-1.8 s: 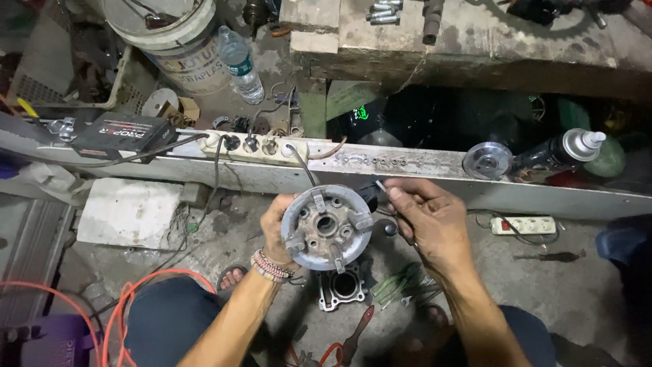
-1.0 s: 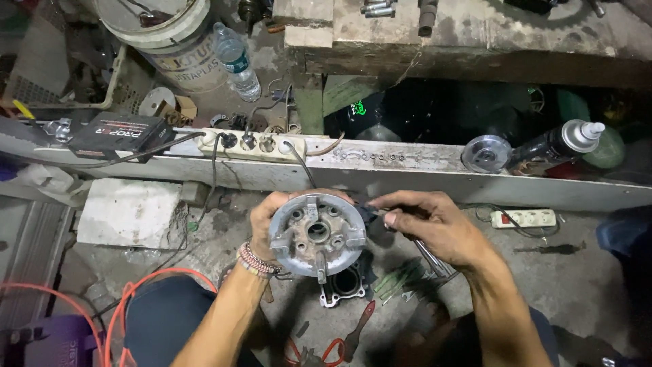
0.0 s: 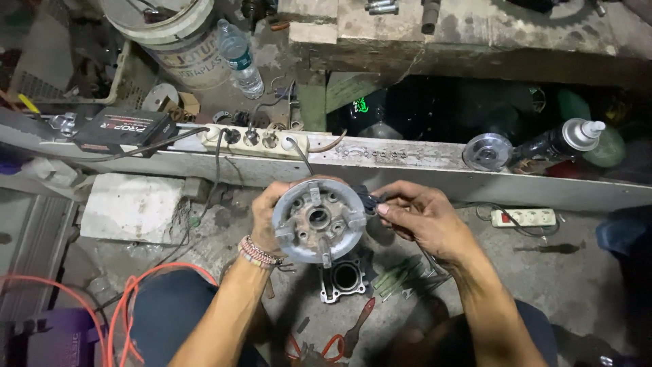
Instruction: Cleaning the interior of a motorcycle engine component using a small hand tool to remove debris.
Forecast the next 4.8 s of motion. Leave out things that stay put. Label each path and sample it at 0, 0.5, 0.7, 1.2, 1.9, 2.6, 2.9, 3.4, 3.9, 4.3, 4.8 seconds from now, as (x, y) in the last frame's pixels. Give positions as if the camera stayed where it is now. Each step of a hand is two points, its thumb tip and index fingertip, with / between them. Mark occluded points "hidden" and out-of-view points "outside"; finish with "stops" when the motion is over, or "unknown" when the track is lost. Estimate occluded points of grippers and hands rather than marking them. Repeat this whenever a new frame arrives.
round silver metal hub: (319, 220) (333, 226) (336, 228) (333, 226) (320, 221) (316, 222) (316, 219) (317, 218) (316, 223) (325, 235) (313, 228)
left hand: (307, 208)/(305, 195) (319, 194)/(345, 188) (320, 191)/(361, 183) (325, 199)/(354, 200) (310, 194)/(344, 196) (302, 199)/(345, 191) (304, 199)/(346, 189) (302, 207)/(345, 188) (298, 208)/(344, 193) (314, 218)/(357, 209) (293, 214)/(345, 197)
right hand: (378, 209)/(373, 195) (383, 193)/(375, 183) (379, 195)/(379, 182) (371, 192)/(378, 188) (372, 189)/(378, 182) (369, 216)/(365, 220) (367, 209)/(368, 211) (366, 206)/(370, 196) (362, 204)/(365, 206) (367, 206)/(370, 198) (397, 196)/(396, 182)

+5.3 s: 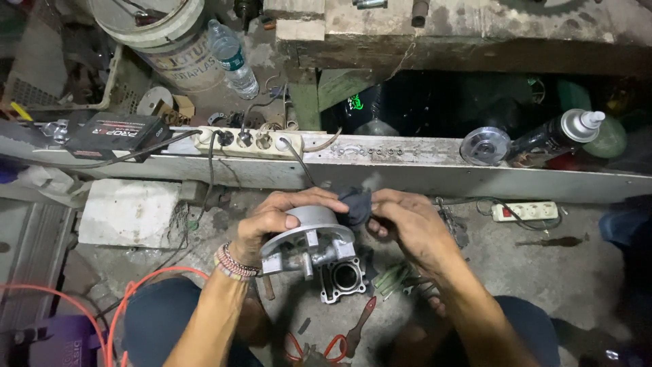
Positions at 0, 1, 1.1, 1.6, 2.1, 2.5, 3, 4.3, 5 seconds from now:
round silver metal hub: (308, 238) (310, 227) (309, 228) (321, 242) (313, 230) (311, 234) (293, 248) (350, 273) (345, 284)
dark cleaning rag: (356, 206) (346, 195) (346, 196) (358, 211) (352, 200) (346, 199) (341, 221) (341, 215) (342, 215)
left hand: (288, 224)/(341, 206) (289, 213)/(339, 185) (289, 215)/(339, 184) (310, 231)/(355, 203) (292, 219)/(343, 184) (287, 221)/(340, 178) (284, 216)/(312, 201) (334, 270)/(328, 264) (325, 228)/(294, 209)
right hand: (376, 205)/(369, 212) (362, 204)/(366, 192) (364, 203)/(365, 192) (370, 199)/(368, 177) (372, 206)/(368, 178) (373, 196)/(367, 185) (366, 208)/(372, 183) (369, 182)/(367, 162) (354, 198)/(355, 158)

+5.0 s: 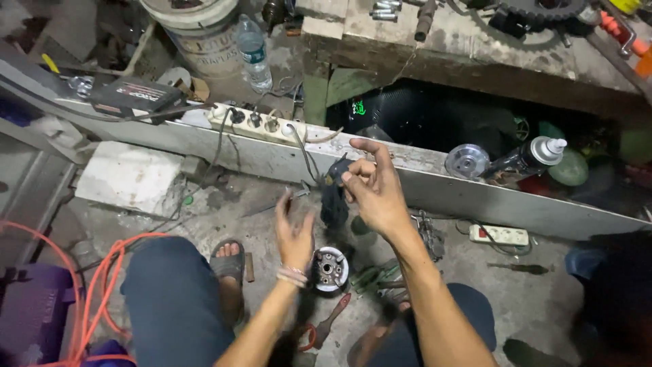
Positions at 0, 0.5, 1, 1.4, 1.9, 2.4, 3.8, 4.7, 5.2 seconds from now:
dark cleaning rag: (334, 191) (319, 196) (315, 185) (303, 194) (314, 188) (313, 202) (321, 196) (317, 199) (324, 182)
left hand: (316, 208)/(290, 188) (330, 187)/(328, 172) (327, 166)/(324, 160) (325, 163)/(323, 156) (325, 158)/(321, 144) (331, 166)/(330, 154) (332, 170)/(334, 167) (332, 180)/(332, 154) (332, 169)/(332, 145)
right hand: (347, 177)/(353, 142) (349, 176)/(355, 137) (328, 179)/(331, 162) (323, 179)/(326, 166) (329, 176)/(329, 173) (341, 164)/(342, 162) (339, 163)/(334, 161) (333, 174)/(335, 163) (352, 163)/(350, 157)

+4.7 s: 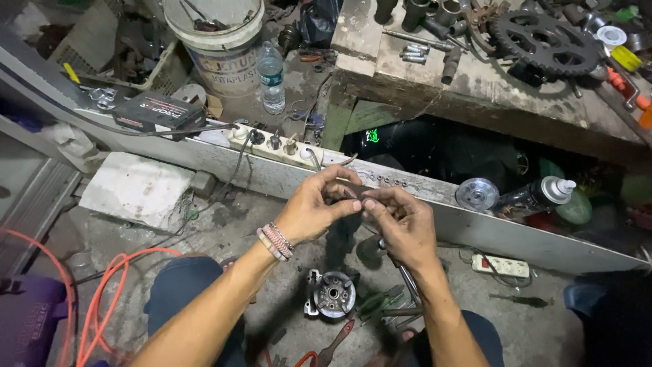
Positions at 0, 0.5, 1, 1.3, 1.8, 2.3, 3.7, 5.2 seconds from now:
dark cleaning rag: (344, 226) (354, 210) (353, 219) (353, 215) (335, 235) (356, 230) (346, 223) (350, 229)
left hand: (360, 208)/(361, 183) (363, 198)/(365, 176) (364, 194)/(366, 189) (360, 194)/(362, 192) (365, 205)/(366, 199) (376, 202)/(369, 186) (361, 195)/(361, 192) (370, 218)/(369, 197)
right hand: (362, 202)/(363, 192) (383, 193)/(379, 186) (377, 191)/(375, 185) (373, 200)/(365, 198) (360, 221)/(358, 229) (377, 212)/(387, 194) (365, 212)/(376, 183) (372, 210)/(369, 220)

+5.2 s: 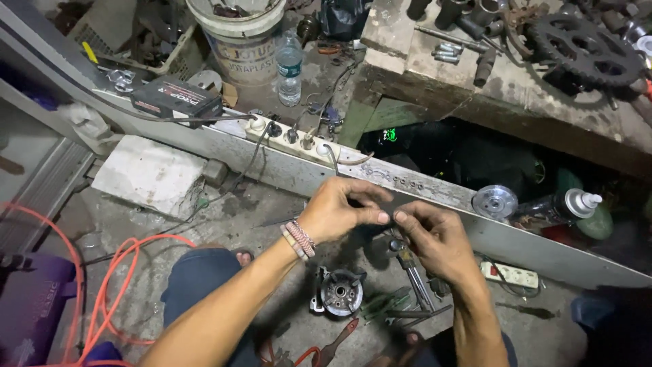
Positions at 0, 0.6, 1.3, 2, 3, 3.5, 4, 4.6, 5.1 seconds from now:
round silver metal hub: (341, 293) (341, 293) (341, 293) hidden (332, 285) (353, 213) (355, 207) (361, 211) (363, 213)
dark cleaning rag: (369, 230) (370, 231) (389, 217) (391, 252) (456, 261) (425, 256) (386, 238) (379, 231) (379, 233)
left hand: (391, 221)/(391, 199) (396, 211)/(390, 201) (384, 187)/(377, 192) (401, 227)/(395, 227) (326, 299)/(316, 289) (345, 203)/(356, 172) (337, 204)/(346, 175) (349, 216)/(357, 177) (351, 218)/(360, 178)
right hand: (394, 213)/(389, 222) (392, 225)/(386, 191) (383, 206)/(388, 189) (402, 238)/(407, 233) (436, 245)/(445, 236) (413, 256)/(413, 245) (381, 243)/(384, 232) (374, 233)/(372, 227) (372, 239)/(368, 229)

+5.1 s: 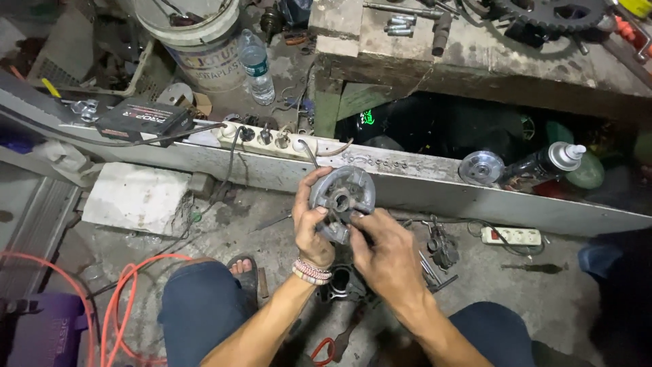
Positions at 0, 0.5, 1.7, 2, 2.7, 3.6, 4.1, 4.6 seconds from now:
round silver metal hub: (342, 204) (341, 202) (343, 204) (344, 203) (345, 204) (341, 201) (331, 192) (343, 198)
dark cleaning rag: (359, 222) (356, 222) (357, 219) (353, 221) (357, 220) (356, 219) (377, 214) (361, 221)
left hand: (323, 214)/(329, 171) (318, 211)/(326, 171) (322, 211)/(331, 170) (322, 211)/(332, 169) (324, 211)/(334, 170) (321, 207)/(333, 166) (296, 195)/(302, 197) (336, 212)/(334, 161)
right hand: (352, 230)/(347, 220) (347, 233)/(344, 222) (360, 231)/(356, 217) (358, 232)/(355, 222) (364, 233)/(361, 223) (363, 230)/(359, 221) (383, 226)/(380, 219) (364, 229)/(360, 213)

